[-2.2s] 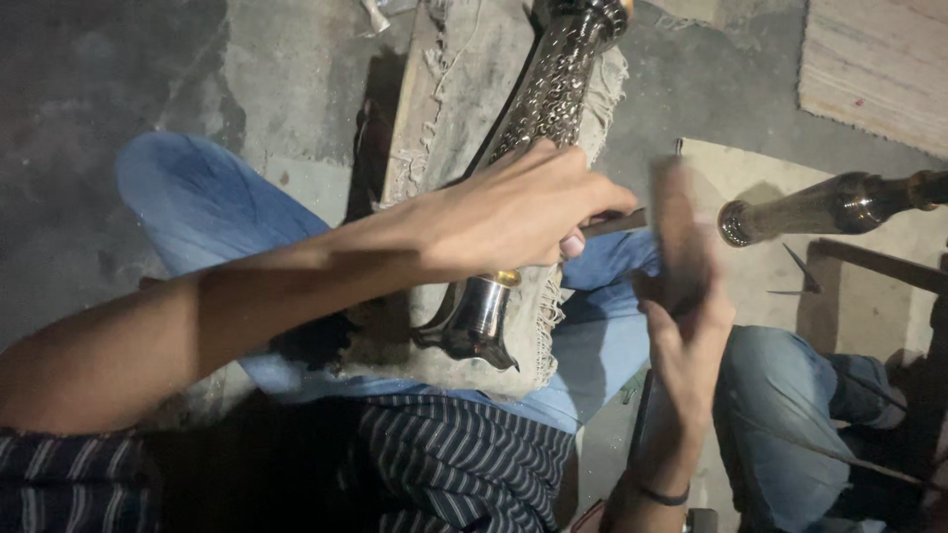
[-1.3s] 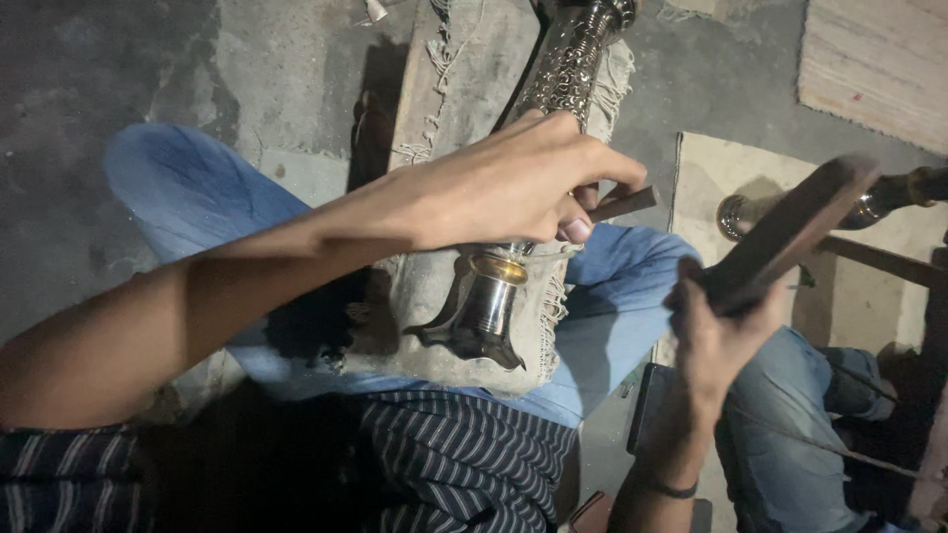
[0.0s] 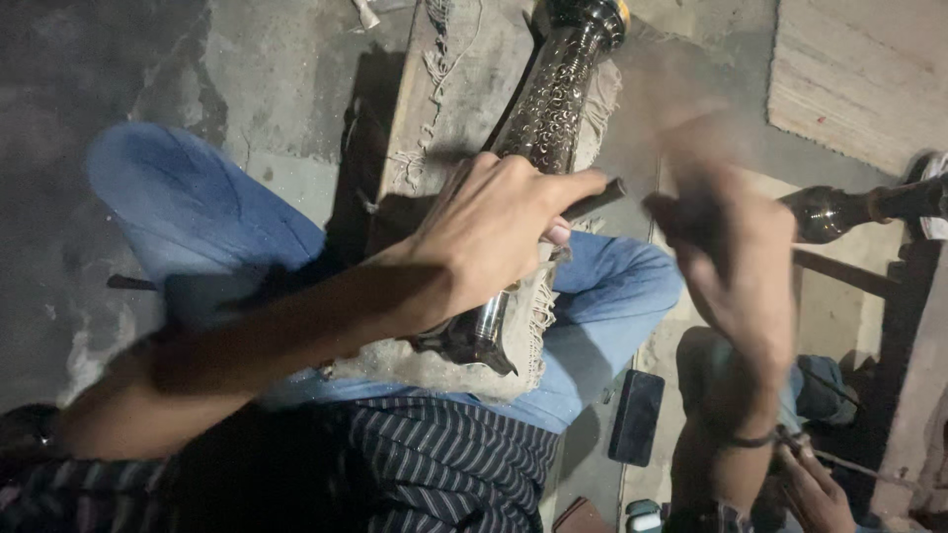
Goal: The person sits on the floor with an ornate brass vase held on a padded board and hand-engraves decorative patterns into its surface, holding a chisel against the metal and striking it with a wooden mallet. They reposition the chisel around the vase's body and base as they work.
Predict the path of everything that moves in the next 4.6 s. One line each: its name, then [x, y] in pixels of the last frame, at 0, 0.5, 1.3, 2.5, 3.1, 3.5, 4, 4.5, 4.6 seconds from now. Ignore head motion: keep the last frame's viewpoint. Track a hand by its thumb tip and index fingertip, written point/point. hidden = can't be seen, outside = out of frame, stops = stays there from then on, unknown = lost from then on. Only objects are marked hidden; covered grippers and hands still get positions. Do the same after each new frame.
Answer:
metal engraving chisel: [590, 203] [528, 190] [578, 188] [595, 220] [592, 206] [589, 208] [584, 214] [568, 199] [560, 188]
wooden mallet stick: [689, 155] [602, 133] [652, 246] [670, 228] [723, 242] [823, 251] [753, 171] [628, 168] [727, 115]
left hand: [522, 225]/[608, 174] [528, 218]/[525, 177] [559, 227]/[588, 188] [557, 238]/[602, 198] [557, 213]/[606, 177] [559, 215]/[602, 180] [552, 214]/[601, 189] [531, 206]/[573, 183] [527, 204]/[564, 181]
right hand: [652, 203]/[674, 164] [657, 160]/[637, 83] [598, 287]/[639, 259] [651, 277]/[703, 227] [643, 287]/[702, 247] [739, 239]/[818, 198] [673, 248]/[810, 151] [657, 230]/[657, 140] [653, 192]/[713, 80]

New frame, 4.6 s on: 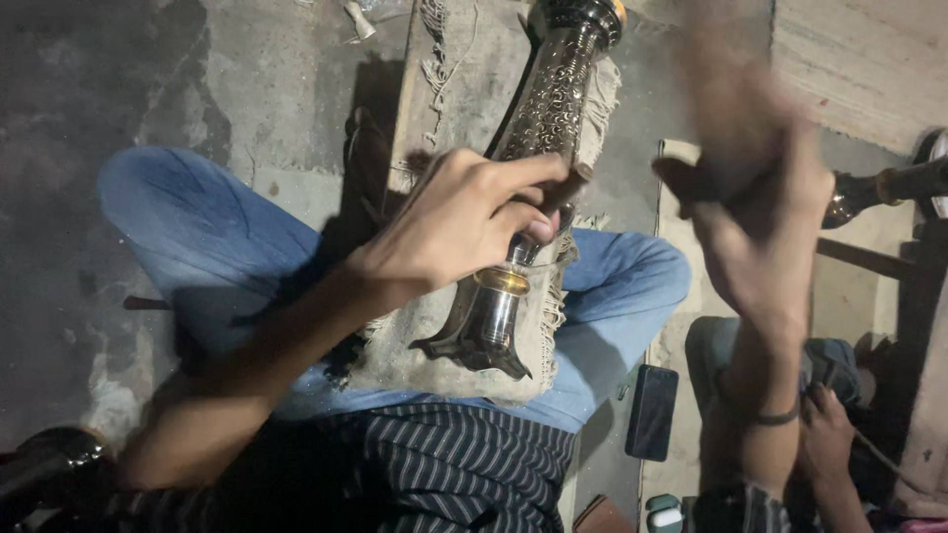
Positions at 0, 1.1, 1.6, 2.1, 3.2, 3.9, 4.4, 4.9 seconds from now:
metal engraving chisel: [564, 191] [546, 191] [566, 201] [556, 193] [537, 200] [491, 169] [478, 171] [529, 198]
wooden mallet stick: [729, 111] [587, 147] [761, 172] [676, 202] [594, 156] [647, 28] [609, 37] [568, 148]
left hand: [532, 208]/[568, 184] [522, 208]/[545, 187] [535, 211]/[574, 187] [537, 214]/[572, 180] [526, 217]/[536, 219] [500, 195]/[494, 188] [493, 198]/[482, 195] [509, 211]/[533, 202]
right hand: [658, 190]/[713, 78] [641, 192]/[622, 111] [675, 233]/[773, 134] [657, 246]/[702, 190] [691, 186]/[733, 118] [624, 115]/[607, 50] [608, 74]/[604, 19] [678, 168]/[756, 26]

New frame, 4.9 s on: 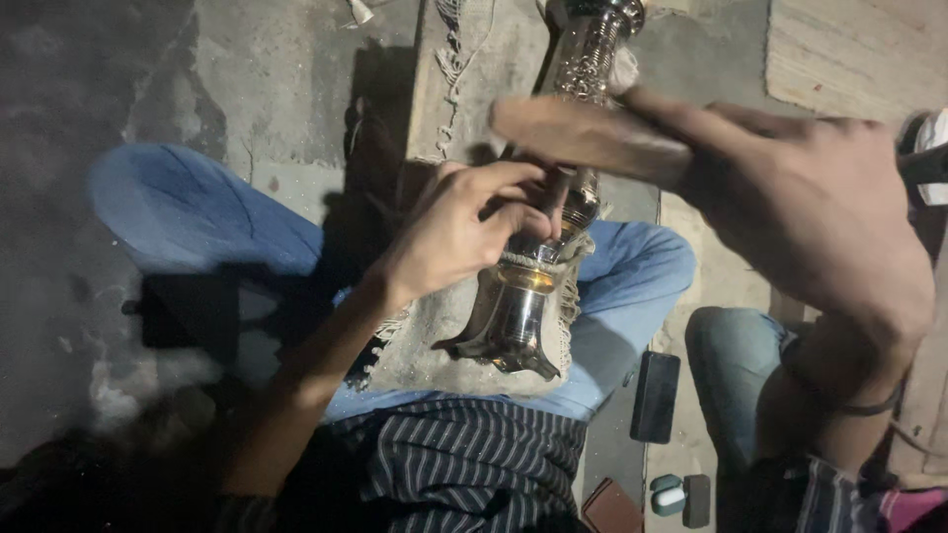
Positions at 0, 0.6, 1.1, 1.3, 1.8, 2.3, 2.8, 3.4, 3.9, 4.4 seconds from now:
metal engraving chisel: [557, 195] [488, 149] [476, 199] [457, 264] [482, 131] [574, 183] [584, 190] [572, 189] [571, 178] [573, 189]
wooden mallet stick: [600, 144] [725, 367] [572, 445] [600, 446] [799, 364] [793, 212] [756, 169] [747, 192] [846, 170] [754, 120]
engraved brass vase: [575, 195] [575, 195] [552, 185] [552, 182] [559, 135] stops
left hand: [536, 208]/[561, 199] [507, 174]/[507, 148] [468, 232]/[480, 204] [465, 276]/[500, 235] [506, 175]/[508, 132] [559, 215]/[577, 182] [556, 213]/[584, 174] [558, 210]/[587, 169] [551, 204]/[582, 178] [546, 205]/[575, 166]
right hand: [715, 164]/[809, 19] [664, 374]/[669, 324] [566, 404]/[590, 370] [563, 372]/[594, 375] [674, 381]/[711, 321] [701, 237]/[748, 192] [698, 192]/[723, 176] [696, 247]/[749, 170] [820, 181]/[820, 152] [700, 156]/[733, 87]

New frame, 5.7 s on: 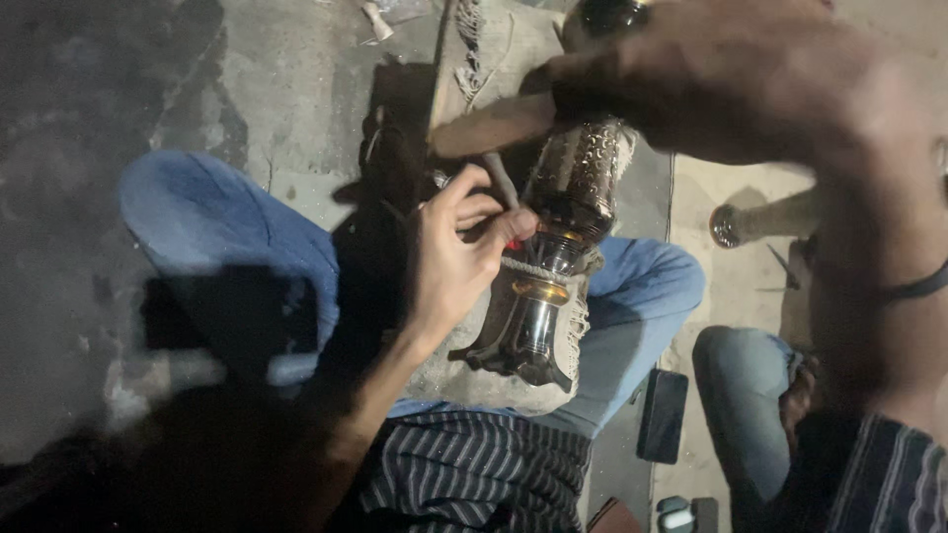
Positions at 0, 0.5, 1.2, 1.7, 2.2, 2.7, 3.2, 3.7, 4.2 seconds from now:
metal engraving chisel: [504, 188] [510, 184] [650, 235] [649, 234] [669, 237] [671, 232] [665, 226] [619, 212] [612, 221]
wooden mallet stick: [511, 121] [745, 150] [773, 233] [702, 218] [733, 246] [761, 253] [802, 222] [844, 164] [811, 169]
left hand: [529, 212]/[508, 211] [535, 214]/[533, 188] [597, 276]/[652, 215] [597, 235]/[646, 223] [625, 237]/[697, 216] [599, 224]/[680, 206] [579, 224]/[669, 204] [616, 216]/[618, 202] [590, 224]/[615, 214]
right hand: [594, 93]/[542, 42] [687, 211]/[749, 129] [720, 261]/[774, 233] [751, 251]/[758, 187] [711, 303]/[750, 238] [701, 276]/[752, 247] [745, 231]/[845, 165] [785, 227]/[859, 143] [766, 238]/[823, 186]

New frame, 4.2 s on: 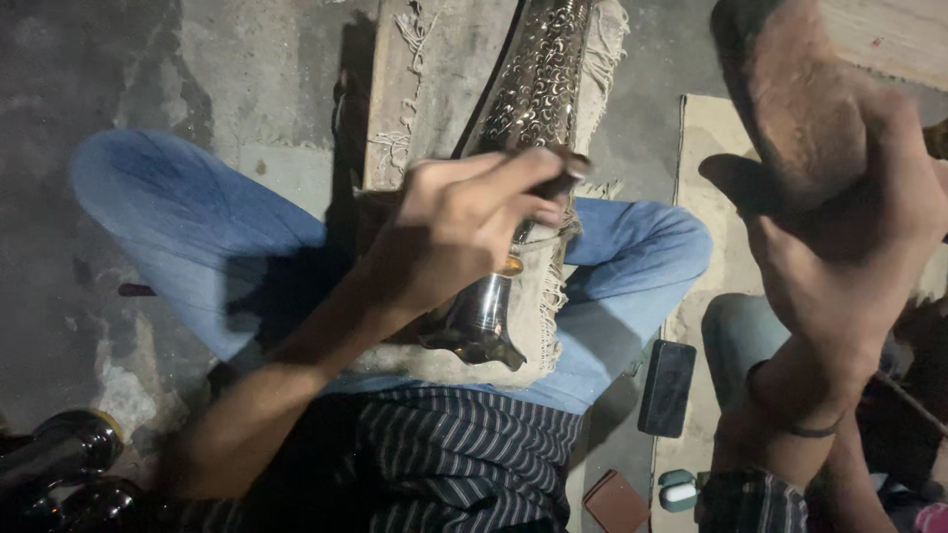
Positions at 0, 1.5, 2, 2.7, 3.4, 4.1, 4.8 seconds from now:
metal engraving chisel: [557, 181] [528, 175] [541, 173] [554, 177] [609, 171] [613, 184] [562, 149]
wooden mallet stick: [792, 104] [711, 252] [864, 129] [605, 127] [663, 235] [768, 169] [726, 65]
left hand: [534, 185]/[561, 172] [533, 196]/[543, 160] [531, 200]/[528, 177] [534, 203]/[550, 167] [580, 182]/[634, 136] [569, 182]/[627, 149] [535, 173]/[562, 137]
right hand: [737, 192]/[809, 125] [644, 256]/[689, 234] [742, 156]/[833, 95] [729, 117]/[679, 42] [611, 263]/[643, 239] [719, 225]/[875, 140] [678, 131]/[713, 34]

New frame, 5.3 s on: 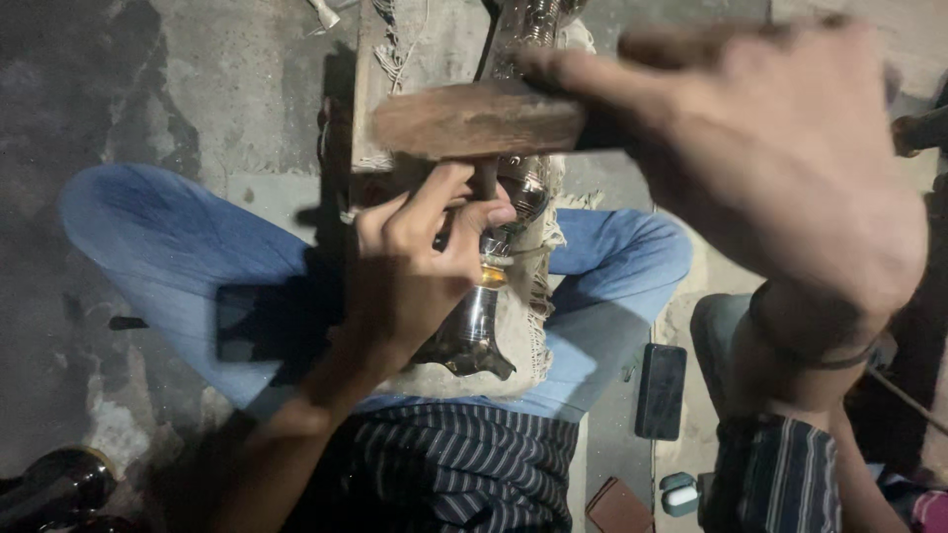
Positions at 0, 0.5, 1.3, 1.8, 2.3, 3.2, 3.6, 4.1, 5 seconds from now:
metal engraving chisel: [486, 181] [459, 178] [215, 122] [195, 120] [201, 122] [208, 124] [212, 123] stops
wooden mallet stick: [496, 121] [568, 117] [565, 340] stops
dark glossy brass vase: hidden hidden hidden hidden hidden [144, 402] [942, 153] [827, 275] [836, 239]
left hand: [495, 206]/[493, 205] [477, 192]/[467, 185] [239, 99]/[212, 80] [226, 84]/[197, 69] [233, 93]/[203, 72] [244, 97]/[213, 76] [247, 103]/[222, 88] stops
right hand: [620, 123]/[555, 59] [665, 165]/[618, 61] [813, 306]/[776, 290] [768, 327]/[754, 297] [778, 334]/[777, 308] [781, 337]/[784, 314] [865, 334]/[906, 313] [904, 249]/outside [832, 317]/[799, 311]

